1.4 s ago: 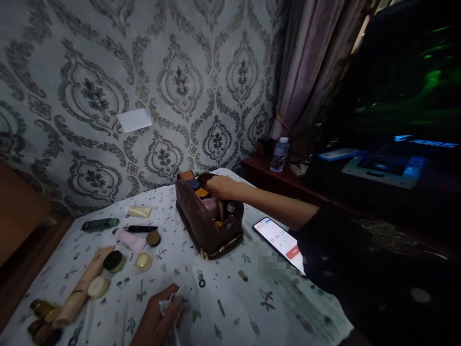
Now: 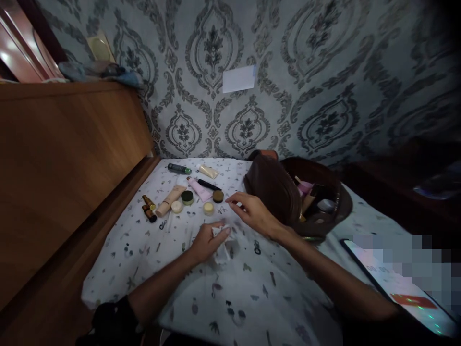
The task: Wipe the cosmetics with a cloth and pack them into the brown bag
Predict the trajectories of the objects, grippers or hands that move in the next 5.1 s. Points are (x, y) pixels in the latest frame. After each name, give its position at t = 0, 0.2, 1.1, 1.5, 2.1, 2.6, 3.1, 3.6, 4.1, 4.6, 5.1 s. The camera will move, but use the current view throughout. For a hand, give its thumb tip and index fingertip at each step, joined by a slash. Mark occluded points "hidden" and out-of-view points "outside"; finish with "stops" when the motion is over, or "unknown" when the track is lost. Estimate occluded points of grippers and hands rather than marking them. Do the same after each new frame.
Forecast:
white cloth: (221, 242) (212, 227) (194, 217) (203, 224) (210, 228) (209, 227) (217, 230) (214, 237) (212, 240) (209, 232) (219, 229)
jar with dark green lid: (187, 197) (187, 197) (195, 197) (214, 232) (218, 234) (219, 229) (222, 227) (220, 237) (219, 228) stops
left hand: (230, 228)/(224, 241) (216, 215)/(211, 227) (194, 204)/(193, 203) (205, 207)/(206, 207) (218, 223)/(218, 227) (211, 224)/(215, 222) (212, 238)/(226, 228) (222, 229)/(220, 232) (224, 231)/(217, 227) (220, 230)/(214, 227) (222, 236)/(226, 224)
right hand: (231, 203)/(226, 204) (219, 203)/(213, 201) (191, 211)/(192, 196) (211, 242)/(212, 217) (213, 242)/(212, 228) (214, 237)/(219, 225) (219, 236)/(221, 224) (217, 244)/(216, 234) (219, 236)/(220, 218) (217, 237)/(220, 216) (217, 238)/(220, 221)

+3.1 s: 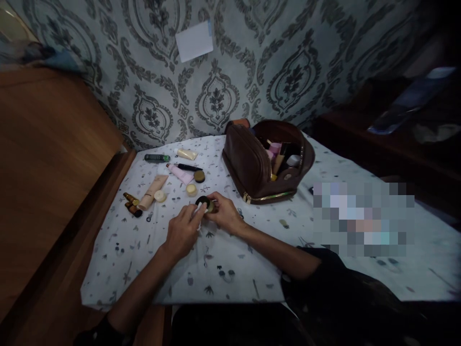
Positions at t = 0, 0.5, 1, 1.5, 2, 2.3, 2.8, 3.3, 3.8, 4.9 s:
white cloth: (200, 209) (197, 215) (197, 219) (193, 212) (200, 207) (193, 212) (195, 222) (192, 225) (194, 220) (205, 224)
jar with dark green lid: (206, 205) (206, 214) (203, 206) (204, 203) (205, 206) (200, 209) (198, 207) (203, 203) (200, 208) (280, 161)
left hand: (196, 216)/(207, 204) (203, 206)/(203, 209) (206, 208)/(200, 205) (203, 207)/(197, 206) (204, 212)/(207, 200) (198, 206)/(200, 202) (203, 207)/(203, 204) (202, 208)/(200, 216) (200, 211)/(196, 213) (210, 222)/(208, 222)
right hand: (204, 213)/(204, 202) (203, 221)/(201, 212) (203, 213)/(202, 197) (201, 214)/(201, 194) (200, 215)/(202, 199) (199, 221)/(199, 203) (197, 220)/(198, 199) (202, 211)/(201, 196) (200, 219)/(198, 201) (283, 169)/(284, 155)

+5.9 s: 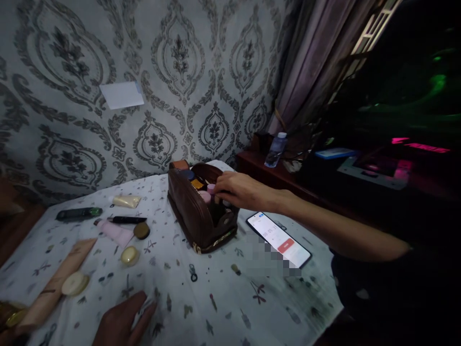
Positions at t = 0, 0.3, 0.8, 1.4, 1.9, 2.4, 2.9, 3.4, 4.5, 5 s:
white cloth: (145, 311) (144, 306) (127, 300) (128, 306) (137, 304) (117, 327) (124, 331) (123, 335) (130, 295) (129, 321)
jar with bronze lid: (142, 231) (142, 231) (142, 231) (144, 228) (147, 295) (126, 309) (130, 301) (128, 305) (139, 277) (135, 290)
left hand: (150, 308)/(149, 303) (149, 301)/(141, 320) (134, 296)/(125, 317) (120, 293)/(128, 282) (130, 301)/(140, 287) (121, 283)/(129, 286) (117, 293)/(129, 295) (115, 293)/(119, 310) (136, 295)/(134, 267) (122, 296)/(136, 278)
right hand: (215, 194)/(216, 200) (194, 217)/(191, 219) (141, 267)/(133, 263) (135, 239)/(135, 225) (126, 317)/(129, 299) (135, 298)/(122, 298) (126, 319)/(127, 308) (124, 327)/(133, 296) (132, 290)/(139, 271) (130, 290)/(130, 286)

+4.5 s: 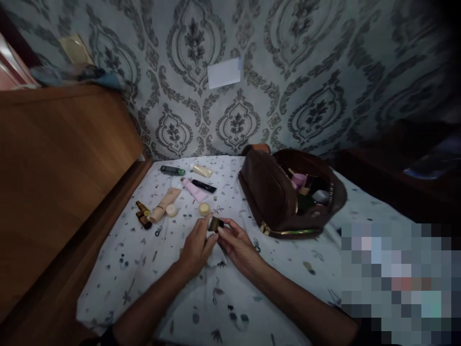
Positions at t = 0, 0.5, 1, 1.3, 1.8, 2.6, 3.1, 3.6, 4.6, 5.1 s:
white cloth: (210, 233) (211, 246) (213, 233) (214, 227) (252, 215) hidden hidden hidden hidden hidden
jar with bronze lid: (215, 225) (213, 232) (220, 230) (221, 224) (301, 234) (354, 200) (342, 165) (352, 196) hidden hidden
left hand: (215, 234)/(214, 216) (209, 229)/(217, 224) (215, 235)/(220, 220) (212, 235)/(218, 217) (252, 214)/(266, 206) (277, 210)/(305, 200) (277, 213)/(303, 201) (281, 224)/(303, 218) (223, 220)/(230, 215) (174, 210)/(168, 207)
right hand: (216, 228)/(217, 220) (217, 227)/(211, 227) (217, 228)/(216, 225) (225, 219)/(219, 224) (294, 241)/(279, 217) (340, 225)/(348, 198) (333, 181)/(329, 165) (362, 212)/(343, 198) unknown

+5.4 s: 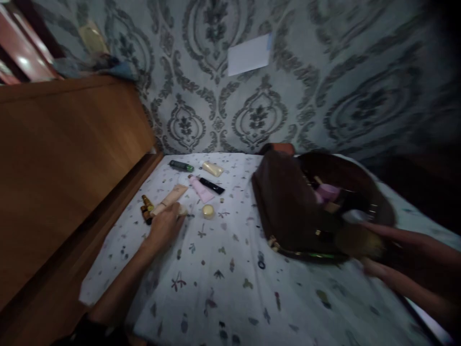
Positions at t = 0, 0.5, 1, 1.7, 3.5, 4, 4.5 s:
jar with bronze lid: hidden (398, 236) (436, 203) (321, 199) hidden hidden hidden
left hand: (181, 215)/(178, 212) (320, 216)/(326, 207) (308, 211)/(317, 207) (288, 214)/(319, 203) (306, 213)/(327, 208) (302, 216)/(331, 208) (301, 214)/(328, 205)

